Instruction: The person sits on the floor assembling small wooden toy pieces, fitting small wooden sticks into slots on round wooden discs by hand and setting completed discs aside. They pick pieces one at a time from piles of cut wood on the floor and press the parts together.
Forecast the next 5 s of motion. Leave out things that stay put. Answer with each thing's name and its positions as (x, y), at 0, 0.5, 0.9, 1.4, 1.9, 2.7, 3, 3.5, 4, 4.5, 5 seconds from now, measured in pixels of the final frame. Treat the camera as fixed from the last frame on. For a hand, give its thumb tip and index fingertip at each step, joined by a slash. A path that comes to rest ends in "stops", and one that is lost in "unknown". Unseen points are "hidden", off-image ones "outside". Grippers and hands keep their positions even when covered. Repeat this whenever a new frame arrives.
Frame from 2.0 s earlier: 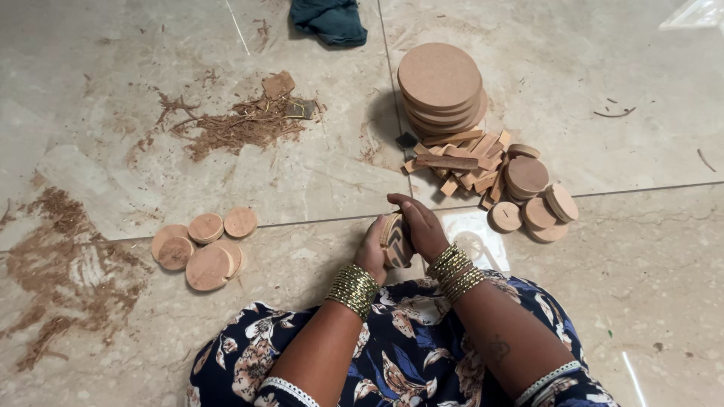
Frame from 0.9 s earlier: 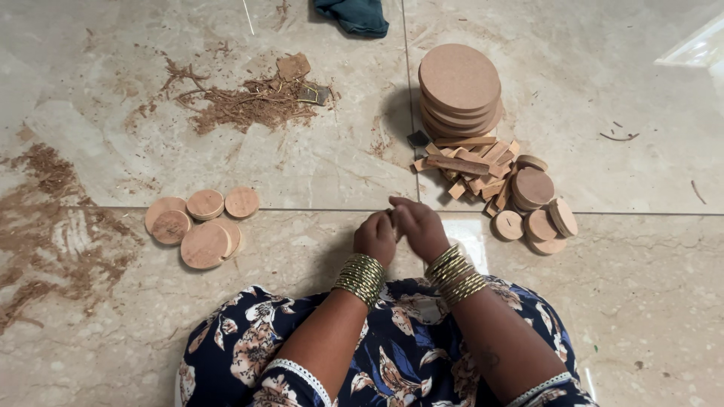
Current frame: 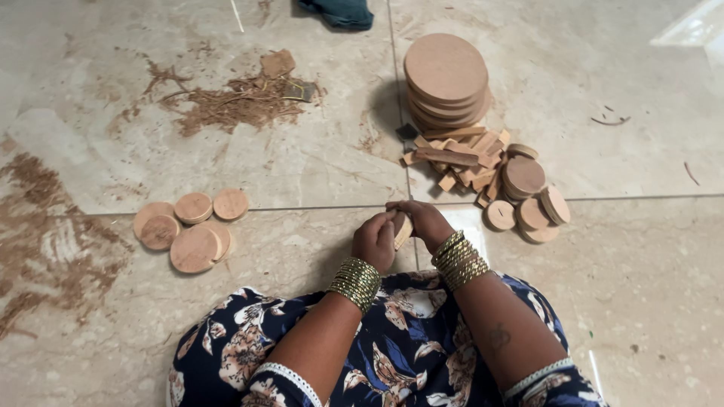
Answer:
notched wooden disc: (400, 231) (371, 223) (371, 212) (382, 226) (361, 213) (355, 202) (392, 215) (360, 190) (406, 221) (374, 207) (388, 212)
small dark sandpaper piece: (395, 209) hidden hidden hidden hidden hidden hidden hidden (409, 191) (389, 195) (395, 191)
left hand: (391, 220)/(394, 210) (363, 210)/(371, 208) (365, 205)/(371, 213) (370, 202)/(373, 210) (350, 197)/(364, 197) (346, 199)/(369, 192) (379, 198)/(382, 198) (350, 190)/(347, 182) (391, 212)/(400, 205) (349, 201)/(353, 199) (361, 201)/(367, 198)
right hand: (401, 201)/(384, 206) (375, 216)/(374, 196) (386, 208)/(385, 187) (397, 198)/(379, 189) (366, 230)/(360, 199) (359, 233)/(354, 206) (405, 186)/(388, 180) (366, 214)/(357, 191) (417, 180)/(399, 185) (391, 208)/(387, 183) (402, 200)/(392, 187)

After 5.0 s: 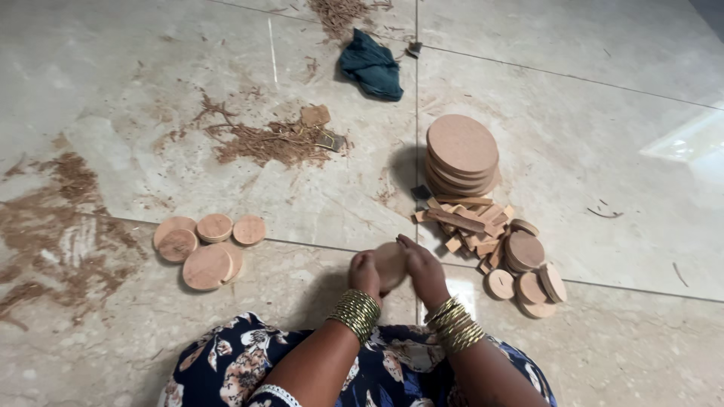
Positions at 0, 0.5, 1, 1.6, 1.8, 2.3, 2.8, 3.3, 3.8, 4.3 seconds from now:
notched wooden disc: (390, 265) (397, 264) (363, 251) (386, 276) (372, 261) (403, 286) (387, 276) (361, 254) (360, 257) (381, 274)
left hand: (367, 249)/(373, 248) (377, 253)/(377, 256) (348, 228)/(356, 240) (372, 251)/(377, 258) (359, 239)/(378, 253) (399, 258)/(400, 267) (378, 253)/(381, 264) (347, 239)/(348, 248) (347, 245)/(350, 252) (373, 262)/(373, 255)
right hand: (407, 254)/(399, 241) (418, 251)/(410, 243) (367, 286)/(377, 250) (403, 251)/(388, 247) (372, 280)/(385, 245) (413, 250)/(406, 245) (393, 260)/(395, 240) (367, 282)/(369, 252) (373, 266)/(378, 241) (402, 251)/(386, 245)

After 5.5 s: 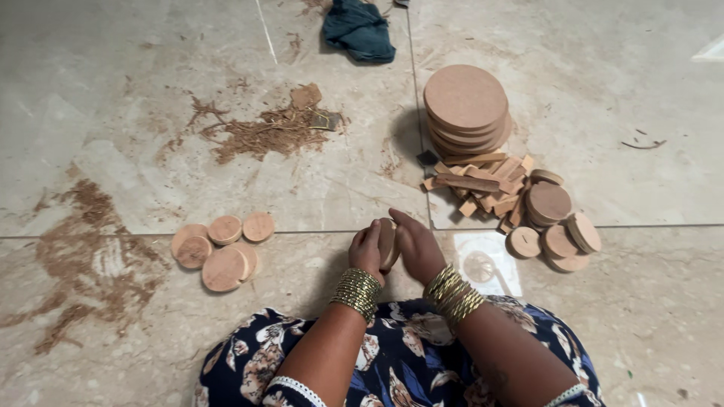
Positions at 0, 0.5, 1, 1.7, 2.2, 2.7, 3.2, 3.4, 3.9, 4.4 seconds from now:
notched wooden disc: (387, 243) (387, 240) (392, 238) (386, 237) (387, 239) (382, 237) (383, 240) (382, 237) (380, 235) (406, 258)
left hand: (374, 221)/(377, 226) (368, 220)/(372, 224) (374, 218)/(377, 221) (367, 217)/(371, 221) (368, 217)/(371, 220) (363, 217)/(366, 220) (364, 217)/(368, 221) (363, 218)/(366, 222) (359, 215)/(362, 217) (391, 234)/(398, 236)
right hand: (395, 232)/(389, 210) (411, 235)/(404, 226) (420, 232)/(408, 226) (421, 234)/(408, 223) (419, 239)/(404, 228) (416, 239)/(403, 228) (410, 234)/(399, 224) (415, 232)/(403, 223) (416, 230)/(408, 215) (414, 225)/(396, 219)

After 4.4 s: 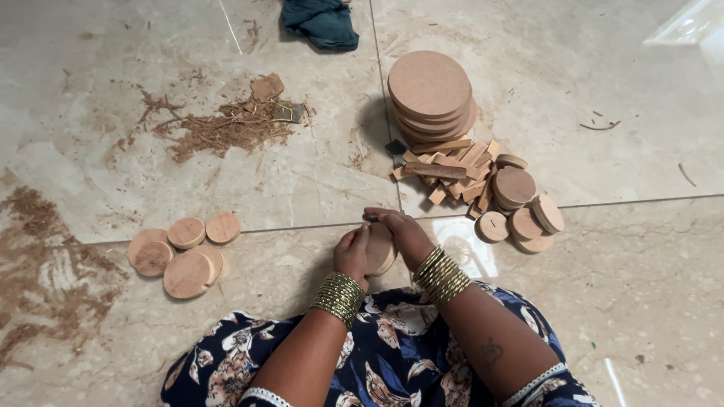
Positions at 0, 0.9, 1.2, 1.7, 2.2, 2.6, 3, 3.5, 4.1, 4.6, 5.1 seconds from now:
notched wooden disc: (380, 249) (347, 222) (330, 217) (378, 248) (372, 246) (367, 245) (376, 241) (367, 243) (379, 253) hidden hidden
small dark sandpaper piece: (370, 217) (357, 231) (364, 227) (374, 221) hidden hidden hidden hidden hidden hidden hidden
left hand: (364, 226)/(371, 228) (336, 222)/(344, 219) (312, 204)/(336, 208) (367, 232)/(383, 237) (361, 222)/(378, 226) (355, 228)/(368, 233) (363, 227)/(375, 233) (353, 225)/(366, 229) (362, 216)/(391, 217) (358, 227)/(378, 212) (361, 222)/(385, 222)
right hand: (386, 216)/(368, 210) (350, 241)/(354, 208) (343, 263)/(336, 229) (387, 209)/(369, 213) (357, 256)/(345, 239) (369, 231)/(356, 220) (382, 210)/(367, 210) (371, 217)/(361, 211) (375, 220)/(364, 209) (358, 254)/(345, 238) (372, 230)/(360, 219)

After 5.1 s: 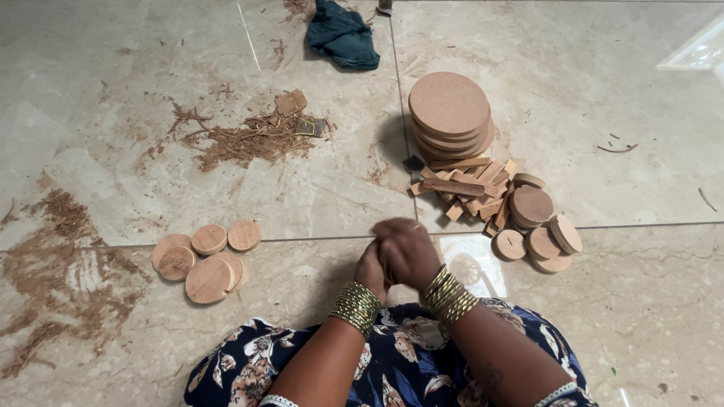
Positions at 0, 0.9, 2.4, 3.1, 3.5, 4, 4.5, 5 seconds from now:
notched wooden disc: hidden hidden (373, 235) (395, 256) (369, 251) (366, 232) (382, 241) (399, 250)
left hand: (376, 235)/(400, 236) (405, 256)/(409, 244) (334, 228)/(357, 230) (383, 234)/(401, 233) (360, 232)/(379, 226) (344, 226)/(364, 215) (367, 240)/(389, 235) (389, 242)/(391, 230)
right hand: (389, 244)/(377, 232) (366, 272)/(353, 256) (398, 228)/(388, 219) (403, 223)/(394, 213) (377, 254)/(374, 223) (364, 269)/(354, 237) (376, 259)/(365, 235) (405, 227)/(391, 220)

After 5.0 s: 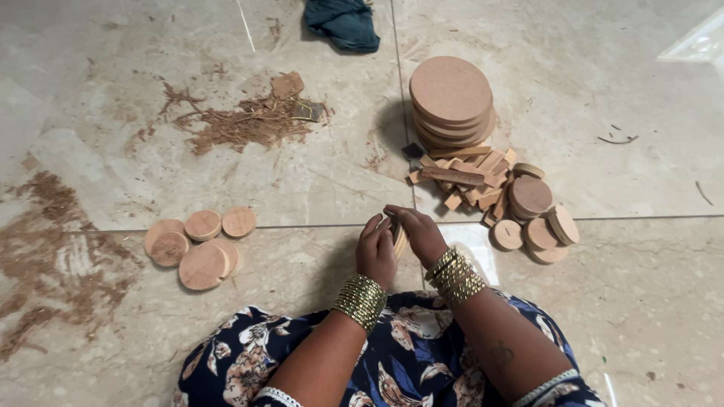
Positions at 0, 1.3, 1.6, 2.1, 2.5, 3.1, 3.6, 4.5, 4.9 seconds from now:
notched wooden disc: (396, 239) (402, 240) (390, 240) (386, 242) (383, 244) (386, 229) (371, 222) stops
small dark sandpaper piece: (390, 214) hidden hidden hidden hidden (394, 219) (399, 235) (388, 223) (383, 222)
left hand: (386, 231)/(389, 219) (390, 227)/(407, 231) (366, 219)/(399, 219) (364, 216)/(396, 209) (368, 222)/(391, 219) (380, 227)/(380, 210) (362, 217)/(364, 205) (369, 225)/(362, 207) (372, 224)/(367, 209)
right hand: (402, 216)/(388, 208) (404, 217)/(392, 205) (412, 227)/(387, 221) (378, 241)/(368, 230) (392, 220)/(383, 215) (406, 212)/(401, 212) (399, 225)/(401, 229) (395, 219)/(396, 221) (390, 225)/(390, 223)

